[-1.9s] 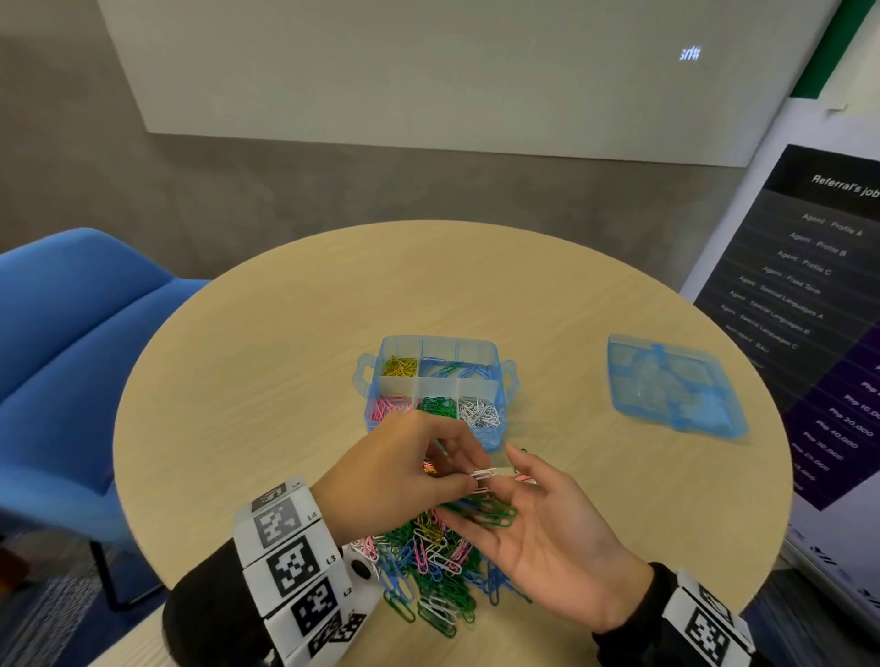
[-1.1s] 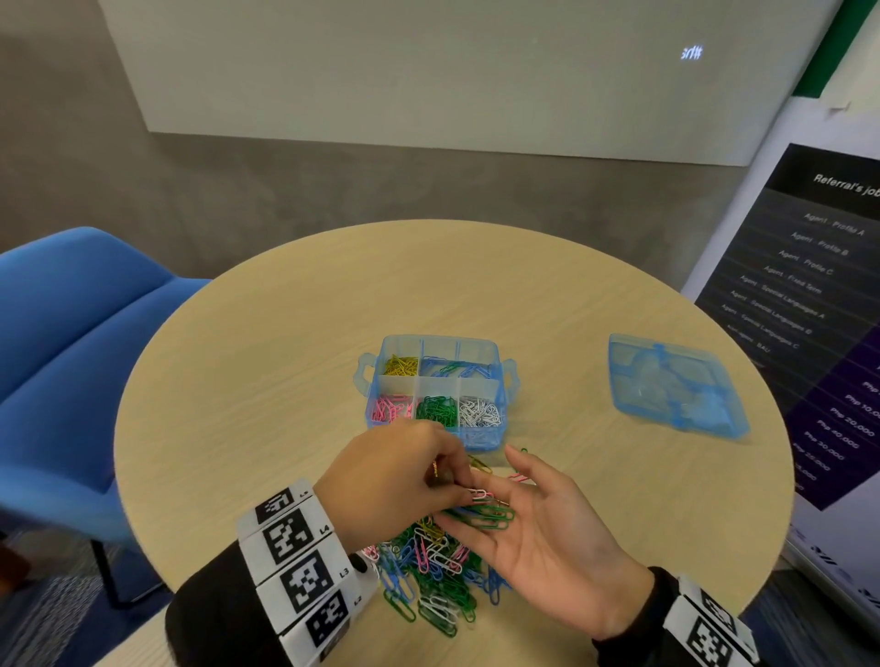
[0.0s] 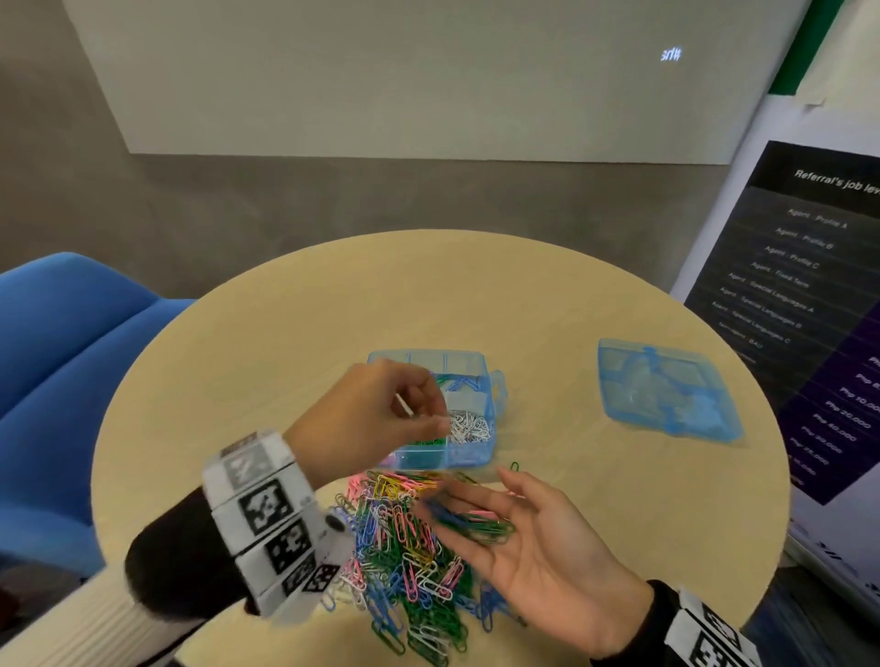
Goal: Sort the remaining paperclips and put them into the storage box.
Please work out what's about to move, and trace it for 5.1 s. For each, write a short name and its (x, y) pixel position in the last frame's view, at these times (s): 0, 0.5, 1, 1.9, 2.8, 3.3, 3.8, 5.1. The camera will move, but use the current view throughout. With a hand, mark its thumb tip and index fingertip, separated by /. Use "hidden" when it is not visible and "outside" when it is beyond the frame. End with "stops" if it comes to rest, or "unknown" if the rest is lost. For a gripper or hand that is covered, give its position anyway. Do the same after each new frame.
bunch of mostly green paperclips: (472, 523) (503, 489) (518, 495) (503, 488) (511, 480) (513, 484) (519, 475) (515, 468)
blue paperclip: hidden (481, 481) (482, 480) (483, 478) (477, 448) (451, 343) hidden hidden
left hand: (454, 423)/(444, 422) (502, 408)/(496, 404) (514, 489)/(518, 476) (389, 393)/(388, 389) (468, 443)/(459, 443) (449, 336)/(440, 339) (435, 374)/(429, 358) (416, 406)/(409, 403)
right hand: (489, 463)/(434, 486) (535, 434)/(471, 455) (551, 421)/(471, 448) (539, 430)/(472, 453) (548, 423)/(478, 446) (543, 426)/(476, 448) (546, 420)/(476, 442) (541, 413)/(479, 430)

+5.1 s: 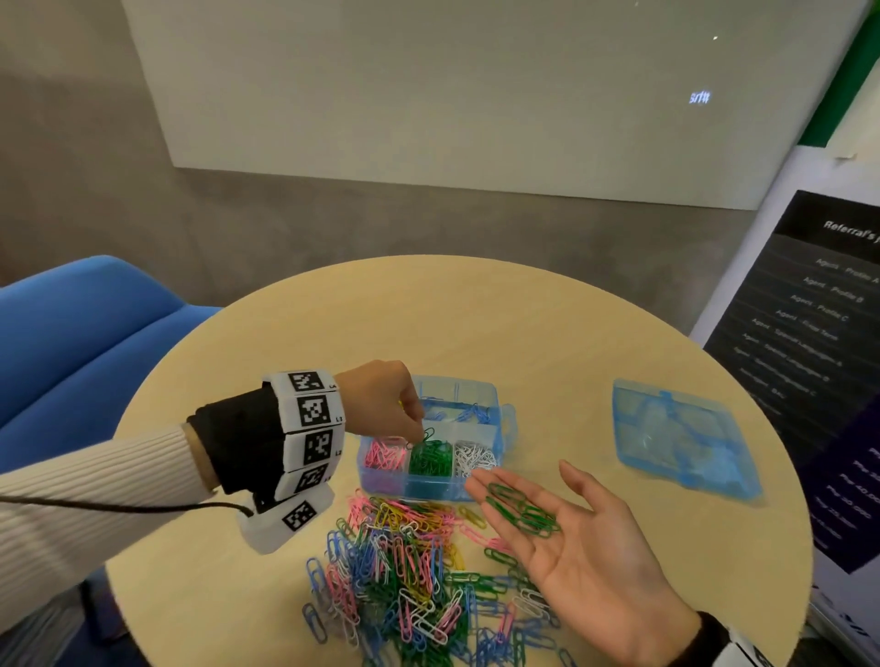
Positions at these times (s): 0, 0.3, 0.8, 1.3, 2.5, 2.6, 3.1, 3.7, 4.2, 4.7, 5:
bunch of mostly green paperclips: (521, 510) (472, 450) hidden hidden hidden hidden hidden hidden hidden hidden hidden
bunch of green and white paperclips: hidden hidden hidden hidden (455, 500) (471, 524) (500, 528) (486, 531) (485, 540) (489, 551) (491, 565)
left hand: (424, 434)/(417, 431) (419, 408)/(422, 410) (355, 459)/(366, 457) (372, 561)/(405, 518) (450, 512)/(451, 500) (464, 521)/(464, 514) (487, 521)/(506, 494) (447, 497)/(456, 480) (439, 491)/(450, 474) (440, 495)/(446, 494) (441, 503)/(450, 496)
right hand: (551, 455)/(487, 466) (532, 376)/(475, 428) (566, 396)/(514, 411) (526, 536)/(523, 527) (504, 479)/(461, 523) (502, 472)/(442, 514) (522, 472)/(453, 491) (523, 474)/(447, 494) (496, 488)/(441, 497) (468, 516)/(433, 514) (463, 529)/(445, 533)

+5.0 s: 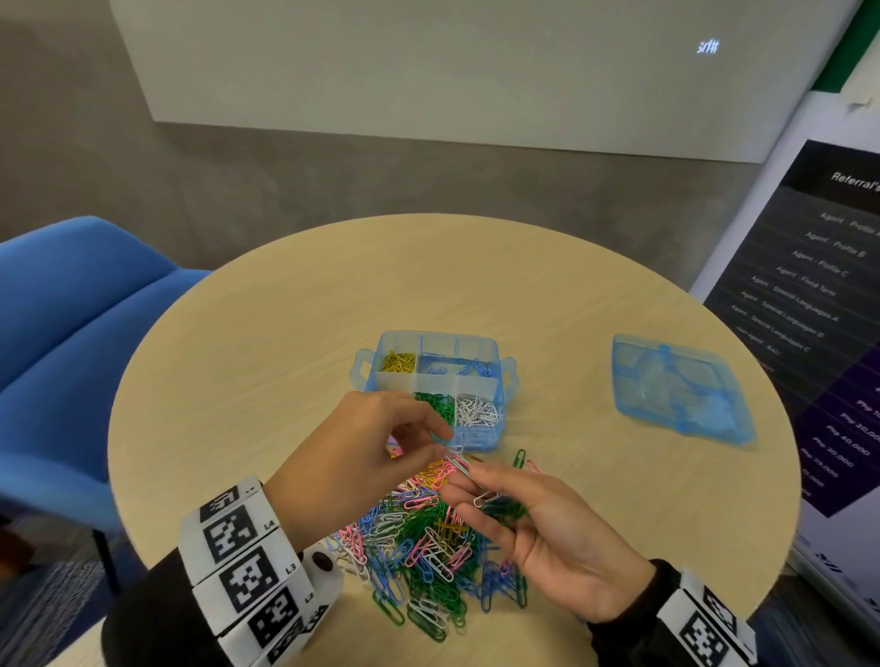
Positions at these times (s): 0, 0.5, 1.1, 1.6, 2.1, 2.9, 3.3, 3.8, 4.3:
bunch of green and white paperclips: (495, 503) (503, 494) (544, 466) (545, 465) (522, 480) (532, 475) (524, 482) (532, 477) (535, 460)
white paperclip: (452, 451) (439, 431) hidden hidden hidden hidden hidden hidden hidden
pink paperclip: (463, 456) (471, 456) (514, 426) (505, 432) (497, 438) hidden hidden hidden hidden
white paperclip: hidden hidden hidden hidden hidden (509, 430) (497, 435) (471, 361) hidden
left hand: (446, 447)/(454, 441) (429, 421)/(427, 432) (485, 367)/(478, 374) (518, 395)/(505, 421) (495, 425)/(478, 425) (423, 379)/(419, 377) (463, 369)/(447, 392) (504, 365)/(485, 377) (519, 435)/(520, 430)
right hand: (467, 471)/(450, 475) (478, 457)/(457, 463) (520, 426)/(500, 434) (526, 427)/(503, 429) (503, 435)/(478, 436) (511, 433)/(490, 444) (498, 446)/(473, 449) (536, 417)/(480, 439) (574, 392)/(490, 417)

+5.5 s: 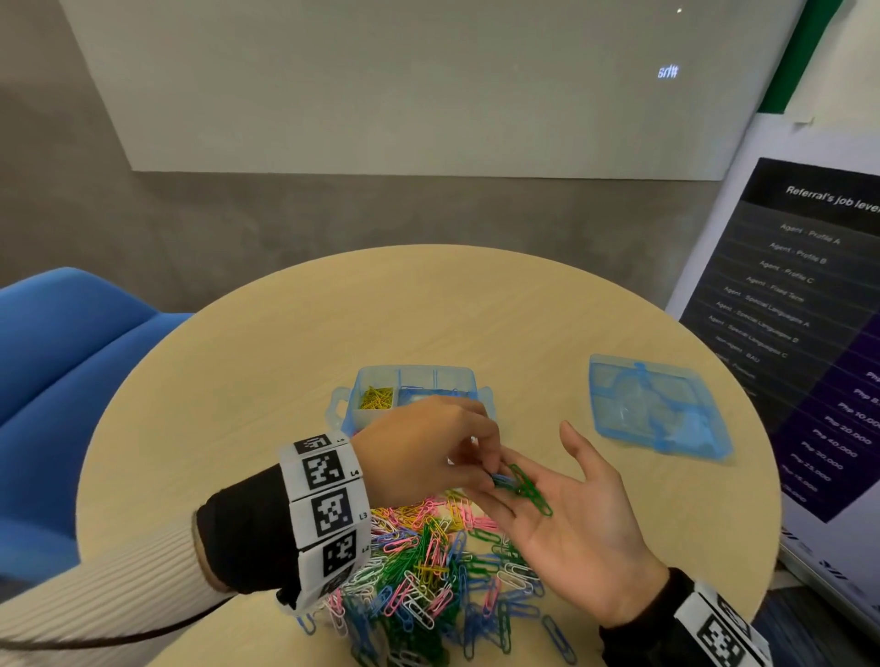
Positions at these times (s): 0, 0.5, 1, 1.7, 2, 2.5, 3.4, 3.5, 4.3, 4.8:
bunch of green and white paperclips: (524, 487) (521, 492) (524, 502) (520, 507) (516, 503) hidden hidden hidden hidden hidden
bunch of multicolored paperclips: hidden hidden hidden hidden hidden hidden hidden hidden (409, 515) (421, 469)
left hand: (496, 478)/(494, 470) (501, 473)/(485, 458) (510, 494)/(506, 484) (436, 361)/(441, 361) (417, 418)/(419, 417) (351, 437)/(363, 440) (354, 591)/(375, 534) (369, 599)/(391, 534) (387, 551)/(404, 498) (373, 445)/(424, 486)
right hand: (551, 411)/(470, 444) (540, 426)/(466, 448) (538, 428)/(464, 450) (531, 438)/(469, 461) (536, 433)/(468, 461) (467, 335)/(432, 385) (473, 518)/(468, 492) (452, 522)/(445, 489) (411, 521)/(410, 507) (406, 479)/(405, 467)

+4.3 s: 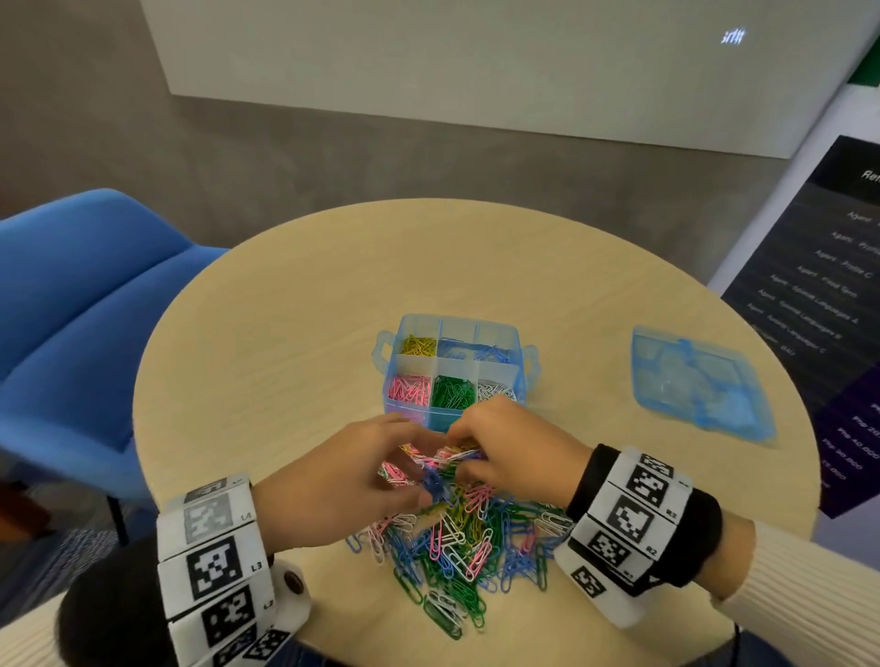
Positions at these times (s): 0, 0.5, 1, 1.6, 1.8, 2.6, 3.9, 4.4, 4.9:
bunch of multicolored paperclips: (451, 458) (475, 414) (456, 439) (453, 446) (454, 464) (389, 405) (389, 393) stops
small bunch of pink paperclips: hidden hidden hidden (484, 425) (485, 405) hidden hidden hidden hidden
left hand: (437, 487)/(453, 441) (426, 387)/(470, 432) (456, 406)/(501, 414) (455, 416)/(509, 423) (471, 437)/(515, 436) (386, 370)/(434, 367) (380, 357)/(427, 362) stops
right hand: (453, 464)/(451, 451) (460, 422)/(457, 411) (468, 428)/(456, 420) (493, 406)/(495, 395) (492, 382)/(494, 373) (417, 327)/(415, 328) (396, 366)/(389, 366) (402, 348)/(401, 348) (395, 366)/(392, 371)

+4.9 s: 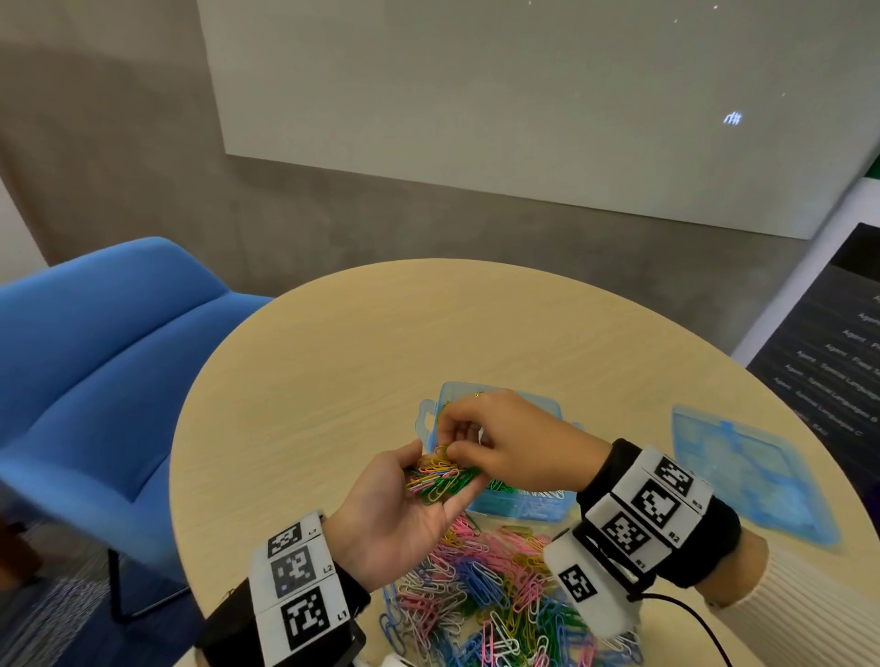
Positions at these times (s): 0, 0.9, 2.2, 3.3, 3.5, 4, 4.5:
bunch of multicolored paperclips: (439, 477) (439, 490) (432, 486) (420, 473) (394, 457) (415, 464) (421, 472)
left hand: (433, 437)/(478, 447) (439, 441)/(478, 440) (426, 438)/(472, 444) (420, 435)/(470, 443) (392, 423)/(440, 421) (405, 415)/(462, 437) (414, 425)/(471, 445)
right hand: (446, 444)/(442, 449) (436, 465)/(438, 465) (431, 468)/(432, 467) (483, 395)/(473, 397) (506, 382)/(504, 390) (427, 434)/(419, 427) (436, 415)/(433, 418)

